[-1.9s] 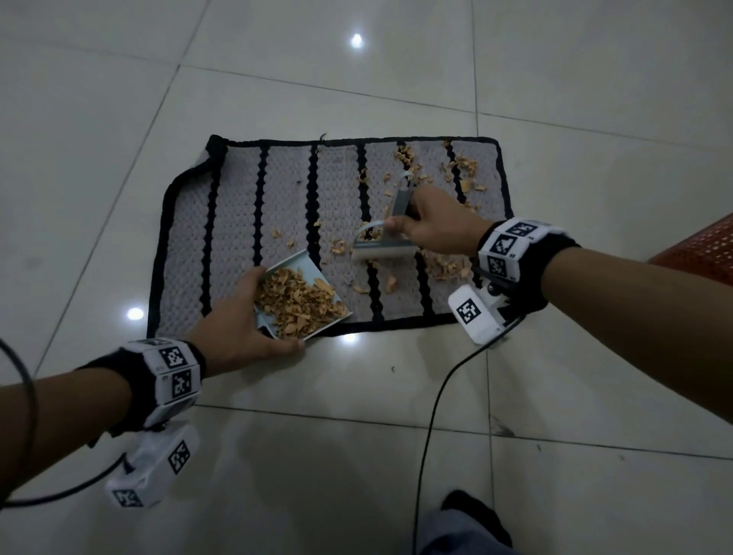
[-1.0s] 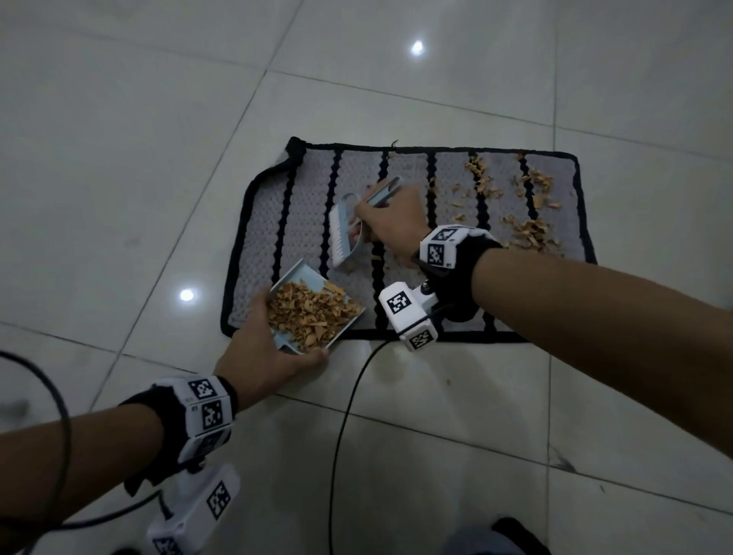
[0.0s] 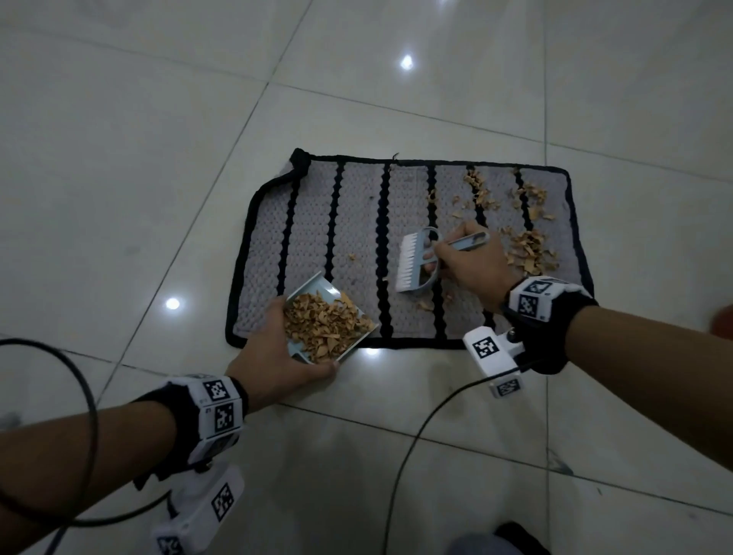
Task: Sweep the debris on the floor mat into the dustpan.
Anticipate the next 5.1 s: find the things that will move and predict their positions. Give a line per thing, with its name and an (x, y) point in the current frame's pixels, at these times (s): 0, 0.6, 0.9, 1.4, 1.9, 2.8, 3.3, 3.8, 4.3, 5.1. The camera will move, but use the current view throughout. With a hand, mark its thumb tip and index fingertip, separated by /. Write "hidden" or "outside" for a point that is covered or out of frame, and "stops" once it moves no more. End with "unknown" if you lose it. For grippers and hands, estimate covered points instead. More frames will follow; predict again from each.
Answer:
light blue dustpan: (326, 320) (328, 327) (328, 329) (329, 322) (351, 320) (408, 325) (415, 319) (410, 318) (382, 289) (306, 311)
small blue hand brush: (426, 255) (372, 241) (421, 243) (428, 253) (406, 242) (490, 210) (450, 244) (431, 285) (425, 230) (377, 227)
left hand: (337, 365)/(305, 302) (342, 370)/(294, 304) (343, 370)/(294, 303) (346, 368)/(298, 299) (366, 365)/(319, 300) (431, 364)/(365, 302) (444, 357)/(377, 300) (437, 352)/(381, 303) (405, 334)/(350, 275) (310, 356)/(274, 282)
right hand: (436, 246)/(452, 252) (378, 232)/(390, 237) (431, 225)/(442, 237) (443, 240)/(448, 249) (418, 229)/(423, 238) (494, 203)/(497, 201) (448, 243)/(470, 257) (422, 290)/(428, 294) (435, 213)/(431, 229) (374, 219)/(383, 235)

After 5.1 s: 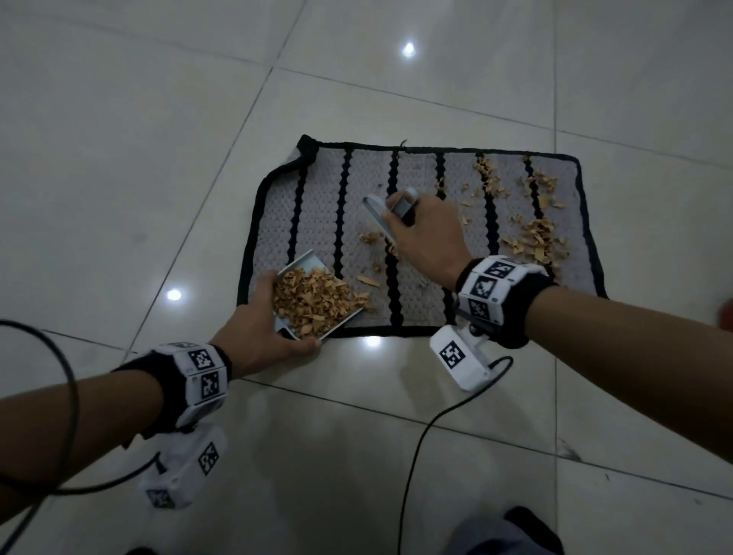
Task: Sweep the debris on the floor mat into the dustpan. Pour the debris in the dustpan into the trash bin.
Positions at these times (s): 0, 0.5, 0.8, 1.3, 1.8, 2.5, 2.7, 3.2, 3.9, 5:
light blue dustpan: (315, 299) (318, 303) (330, 302) (330, 298) (333, 300) (333, 297) (339, 276) (371, 194) outside outside
small blue hand brush: (387, 214) (343, 237) (361, 232) (337, 251) (394, 224) (343, 250) (365, 227) (426, 135) outside outside
left hand: (320, 344)/(282, 270) (333, 342)/(287, 282) (346, 342)/(303, 288) (345, 340)/(306, 285) (350, 340)/(305, 279) (350, 336)/(304, 275) (356, 318)/(309, 250) (380, 247)/(340, 160) outside outside
right hand: (385, 205)/(393, 222) (343, 243)/(349, 255) (354, 213)/(375, 243) (336, 255)/(344, 265) (393, 214)/(405, 237) (341, 245)/(355, 261) (359, 211)/(378, 232) (416, 100)/(437, 131) outside outside

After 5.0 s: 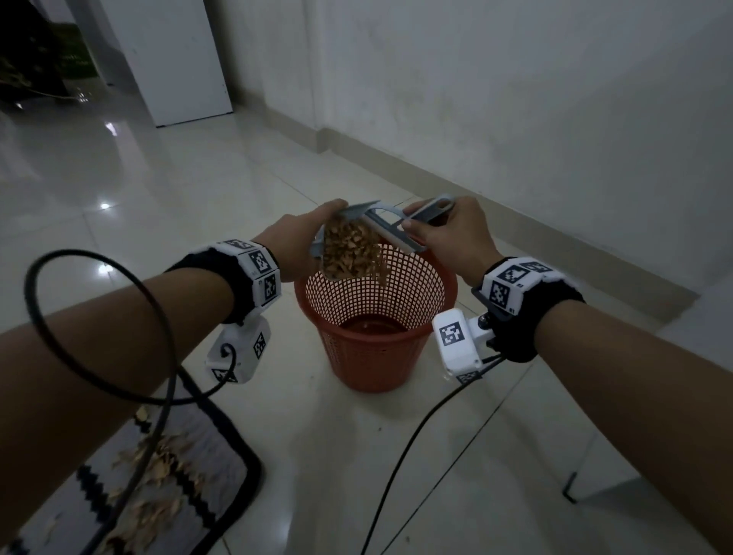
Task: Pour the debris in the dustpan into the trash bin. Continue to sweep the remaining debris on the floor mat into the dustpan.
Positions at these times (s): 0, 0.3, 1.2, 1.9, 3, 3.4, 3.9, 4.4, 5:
light blue dustpan: (349, 240) (350, 242) (354, 262) (362, 264) outside outside outside outside outside
small blue hand brush: (399, 224) (405, 237) (400, 237) (399, 244) outside outside outside outside outside
left hand: (329, 255)/(342, 200) (331, 254)/(354, 200) (335, 287)/(333, 220) (344, 293)/(340, 224) outside outside outside outside outside
right hand: (405, 222)/(404, 212) (411, 235)/(410, 227) (414, 214)/(412, 226) (407, 226)/(408, 238) outside outside outside outside outside

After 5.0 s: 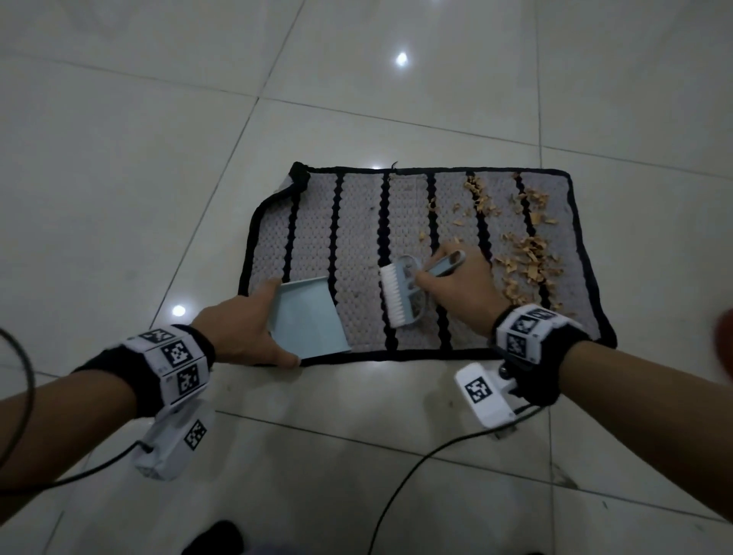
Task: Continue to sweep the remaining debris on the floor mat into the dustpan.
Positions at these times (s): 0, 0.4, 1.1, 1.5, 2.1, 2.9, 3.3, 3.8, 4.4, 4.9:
light blue dustpan: (307, 318) (298, 321) (349, 321) (368, 319) (362, 311) (364, 222) (363, 225) (362, 224) (364, 222) (381, 230)
small blue hand brush: (408, 286) (366, 276) (429, 294) (429, 287) (413, 260) (405, 173) (424, 183) (430, 186) (465, 216) (476, 231)
left hand: (302, 361)/(279, 279) (294, 365)/(269, 280) (347, 360)/(328, 270) (363, 356)/(347, 268) (360, 350)/(341, 264) (363, 246)/(338, 187) (361, 252)/(335, 193) (361, 250)/(336, 192) (363, 248)/(337, 188) (381, 260)/(357, 196)
right hand: (420, 269)/(435, 277) (373, 263)/(384, 267) (437, 276)/(448, 281) (437, 271)/(446, 274) (424, 247)/(429, 249) (411, 160)/(421, 170) (432, 171)/(445, 176) (439, 164)/(453, 169) (478, 200)/(496, 206) (490, 218)/(500, 225)

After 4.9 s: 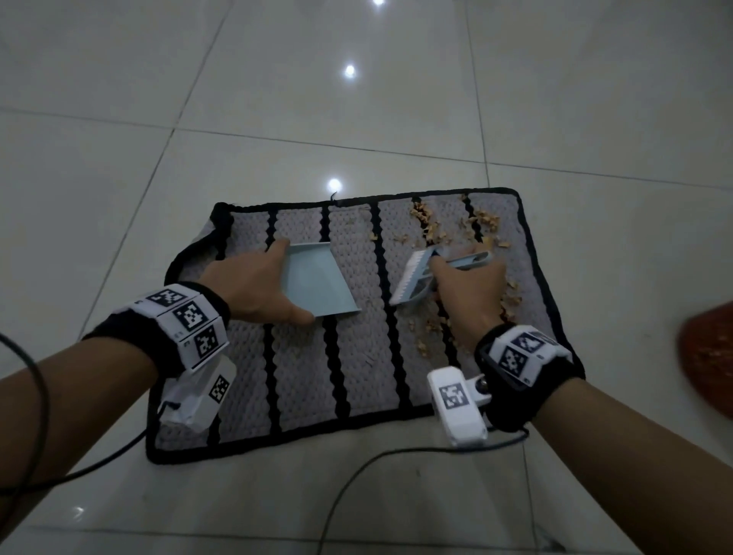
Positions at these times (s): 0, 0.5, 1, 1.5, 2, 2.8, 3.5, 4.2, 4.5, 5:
light blue dustpan: (317, 281) (323, 283) (365, 278) (381, 293) (382, 333) (383, 349) (388, 356) (383, 359) (380, 357) (367, 352)
small blue hand brush: (423, 274) (393, 238) (533, 189) (488, 248) (566, 294) (421, 320) (454, 237) (410, 322) (415, 309) (417, 270)
left hand: (318, 320)/(287, 242) (327, 324)/(297, 252) (364, 316)/(338, 239) (376, 334)/(357, 251) (377, 381)/(359, 281) (388, 399)/(355, 301) (399, 412)/(352, 320) (403, 413)/(354, 331) (395, 410)/(343, 325) (380, 404)/(332, 319)
right hand: (436, 258)/(448, 266) (405, 220)/(416, 223) (541, 181)/(539, 186) (502, 247)/(503, 258) (567, 279)/(577, 310) (414, 322)/(419, 341) (465, 236)/(463, 241) (428, 328)/(417, 326) (425, 303)/(429, 319) (419, 264)/(428, 278)

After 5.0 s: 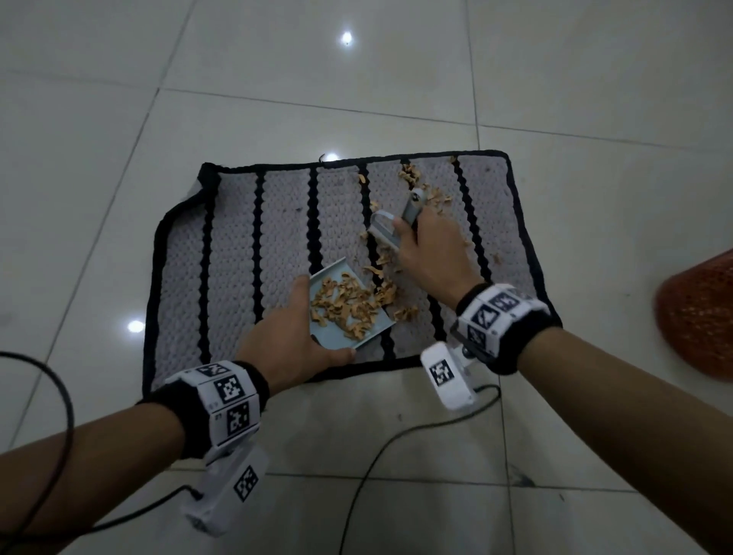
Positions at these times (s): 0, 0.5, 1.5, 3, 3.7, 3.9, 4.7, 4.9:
light blue dustpan: (347, 306) (337, 309) (337, 263) (343, 263) stops
small blue hand brush: (395, 227) (358, 273) (386, 200) (406, 207) (422, 210) (426, 176) (401, 168) (377, 170)
left hand: (358, 353)/(313, 276) (354, 355)/(312, 284) (343, 311)/(304, 231) (349, 307)/(308, 230) stops
right hand: (397, 220)/(406, 235) (352, 272)/(361, 290) (398, 179)/(397, 204) (426, 197)/(411, 199) (434, 209)/(426, 208) (433, 168)/(423, 171) (409, 153)/(407, 160) (383, 165)/(386, 172)

